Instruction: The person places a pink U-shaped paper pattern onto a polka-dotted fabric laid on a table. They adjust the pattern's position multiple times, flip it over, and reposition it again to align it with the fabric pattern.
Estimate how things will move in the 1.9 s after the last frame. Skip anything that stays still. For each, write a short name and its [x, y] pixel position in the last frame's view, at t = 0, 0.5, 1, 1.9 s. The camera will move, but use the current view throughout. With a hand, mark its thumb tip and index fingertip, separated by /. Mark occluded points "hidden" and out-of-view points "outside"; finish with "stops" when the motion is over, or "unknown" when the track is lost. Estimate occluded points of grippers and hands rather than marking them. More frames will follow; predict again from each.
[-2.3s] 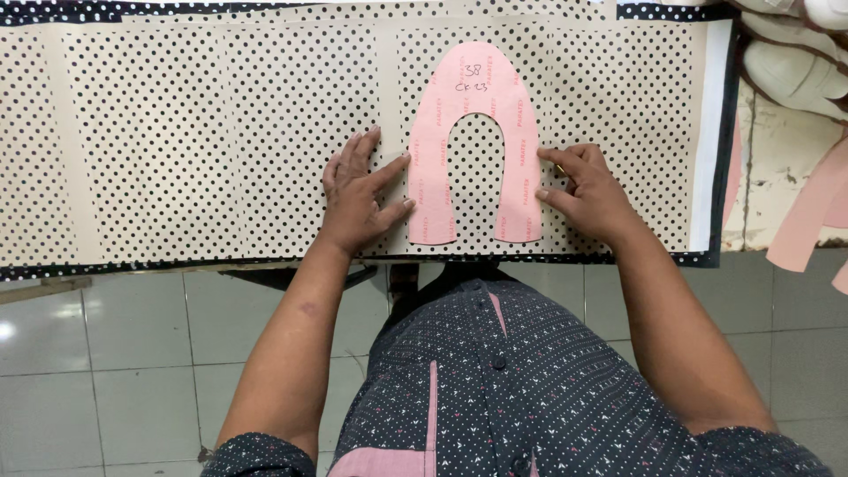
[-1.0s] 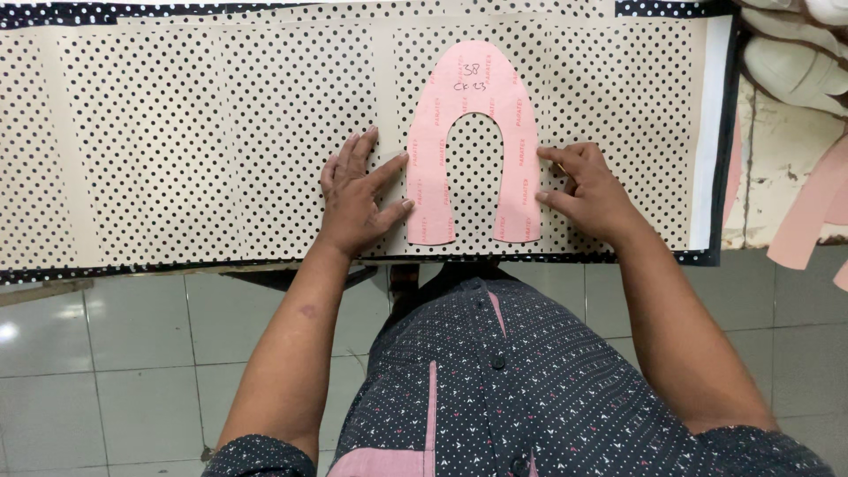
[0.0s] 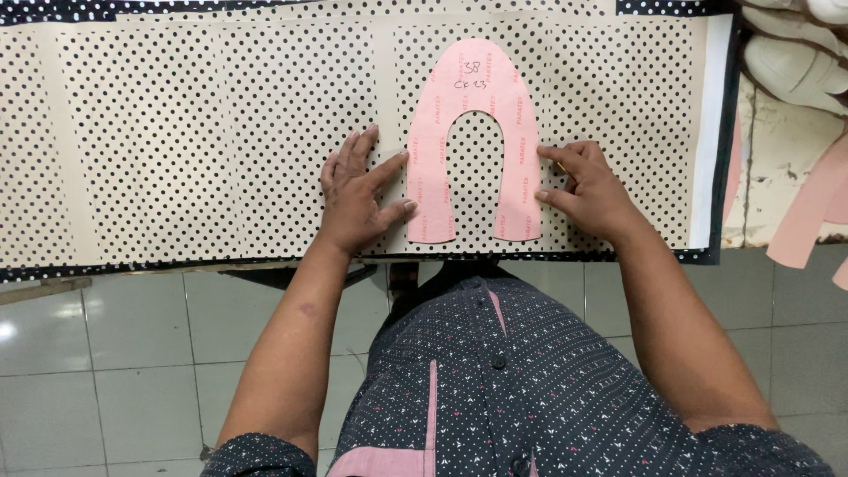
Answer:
left hand: [413, 210]/[404, 160] [415, 211]/[405, 161] [414, 212]/[405, 163] [506, 220]/[457, 162]

